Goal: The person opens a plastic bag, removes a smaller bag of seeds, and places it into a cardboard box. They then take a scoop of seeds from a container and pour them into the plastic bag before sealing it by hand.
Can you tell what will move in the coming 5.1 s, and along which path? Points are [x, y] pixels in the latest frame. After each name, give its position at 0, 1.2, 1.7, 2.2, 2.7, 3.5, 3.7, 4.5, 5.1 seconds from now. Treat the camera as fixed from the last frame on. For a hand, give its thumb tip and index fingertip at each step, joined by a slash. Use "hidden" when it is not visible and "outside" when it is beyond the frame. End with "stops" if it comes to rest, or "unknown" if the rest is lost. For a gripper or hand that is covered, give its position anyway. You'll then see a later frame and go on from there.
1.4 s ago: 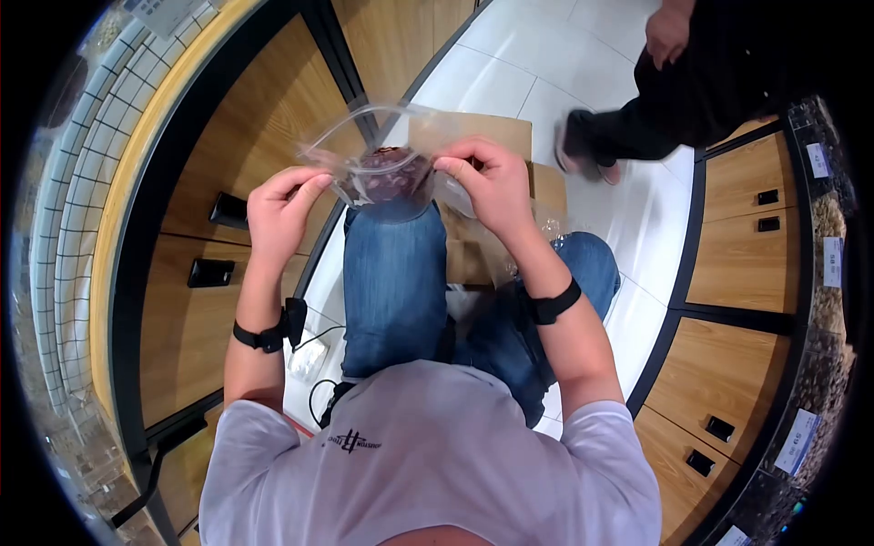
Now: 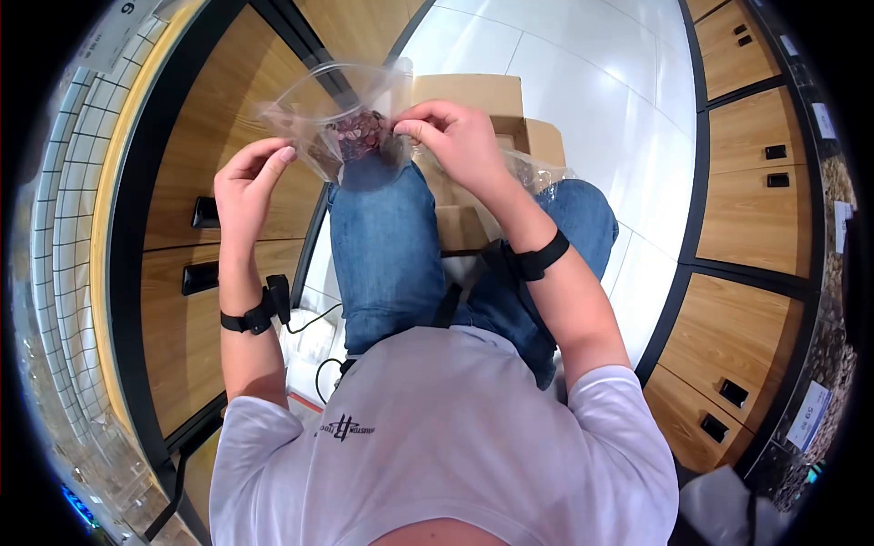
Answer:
clear zip bag of red seeds: [354, 131] [348, 143] [347, 145] [330, 148] [330, 147] [309, 105] [311, 109] [332, 138] [346, 158]
left hand: [289, 147]/[288, 140] [291, 160]/[291, 157] [290, 166]/[288, 163] [279, 172]/[277, 168] [340, 197]/[317, 137] [350, 155]/[338, 126] [348, 158]/[334, 124] [371, 193]/[358, 152] [353, 199]/[332, 142]
right hand: [401, 125]/[400, 120] [404, 134]/[405, 130] [399, 136]/[404, 130] [386, 138]/[391, 129] [397, 167]/[397, 160] [390, 170]/[392, 165] [391, 162]/[390, 147] [395, 178]/[389, 157] [399, 153]/[400, 141]

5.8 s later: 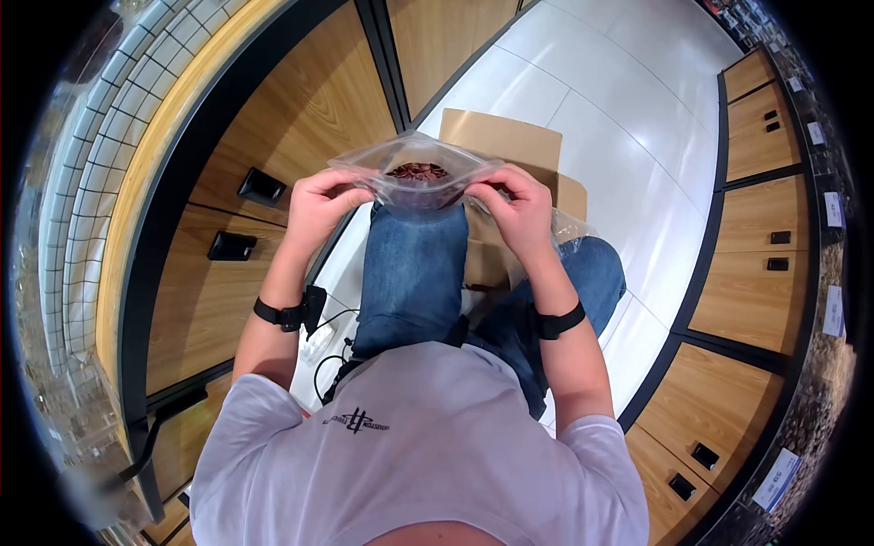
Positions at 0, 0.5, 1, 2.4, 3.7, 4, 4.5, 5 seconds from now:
clear zip bag of red seeds: [417, 176] [426, 179] [427, 186] [427, 200] [432, 212] [428, 210] [427, 222] [432, 238]
left hand: [369, 189]/[372, 177] [412, 210]/[416, 154] [414, 196]/[412, 172] [410, 194]/[416, 187] [415, 208]/[413, 204] [418, 205]/[415, 198] [413, 223]/[417, 210] [386, 252]/[386, 232]
right hand: [473, 182]/[474, 179] [435, 213]/[442, 162] [437, 196]/[437, 187] [454, 199]/[452, 196] [451, 201]/[452, 201] [451, 206]/[450, 199] [449, 228]/[453, 225] [455, 239]/[455, 235]

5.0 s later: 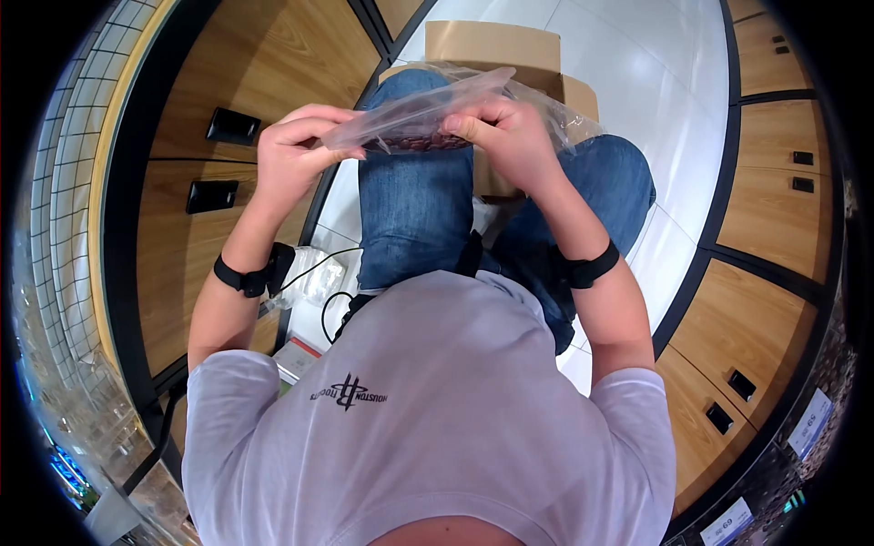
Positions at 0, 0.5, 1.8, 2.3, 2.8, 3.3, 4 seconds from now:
clear zip bag of red seeds: [418, 126] [405, 120] [458, 153] [462, 132] [440, 132] [468, 134] [466, 137]
left hand: [364, 150]/[361, 128] [341, 137]/[338, 140] [418, 180]/[419, 187] [441, 163]/[436, 168] [424, 169]/[427, 173] [439, 169]/[441, 167] [421, 177]/[425, 178]
right hand: [445, 122]/[447, 122] [438, 123]/[440, 125] [494, 198]/[490, 192] [511, 165]/[508, 163] [499, 177]/[501, 175] [512, 187]/[515, 181] [507, 176]/[503, 181]

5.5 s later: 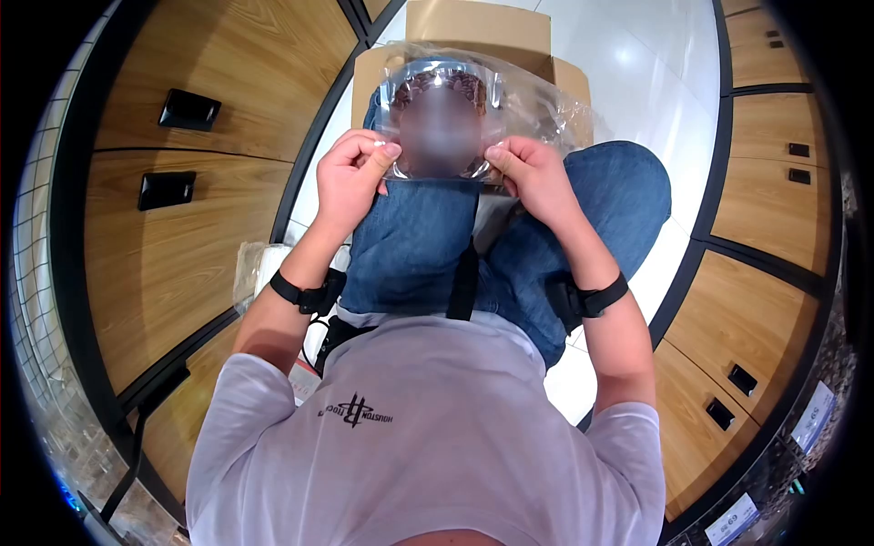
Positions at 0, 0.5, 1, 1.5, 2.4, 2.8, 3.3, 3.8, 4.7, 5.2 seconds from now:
clear zip bag of red seeds: [440, 121] [433, 117] [428, 117] [440, 119] [439, 128] [442, 119] [445, 115] [441, 128] [401, 186] [402, 206]
left hand: [394, 144]/[390, 151] [366, 147]/[362, 151] [342, 52]/[339, 60] [409, 95]/[421, 90] [409, 104]/[419, 89] [401, 105]/[424, 80] [382, 100]/[406, 85] [376, 76]/[402, 63] [352, 151]/[372, 128] [358, 169]/[372, 146]
right hand: [487, 148]/[488, 166] [502, 144]/[497, 148] [521, 56]/[506, 65] [516, 57]/[503, 68] [487, 102]/[481, 93] [502, 94]/[500, 82] [498, 89]/[497, 79] [504, 90]/[496, 75] [474, 148]/[442, 129] [462, 170]/[443, 146]

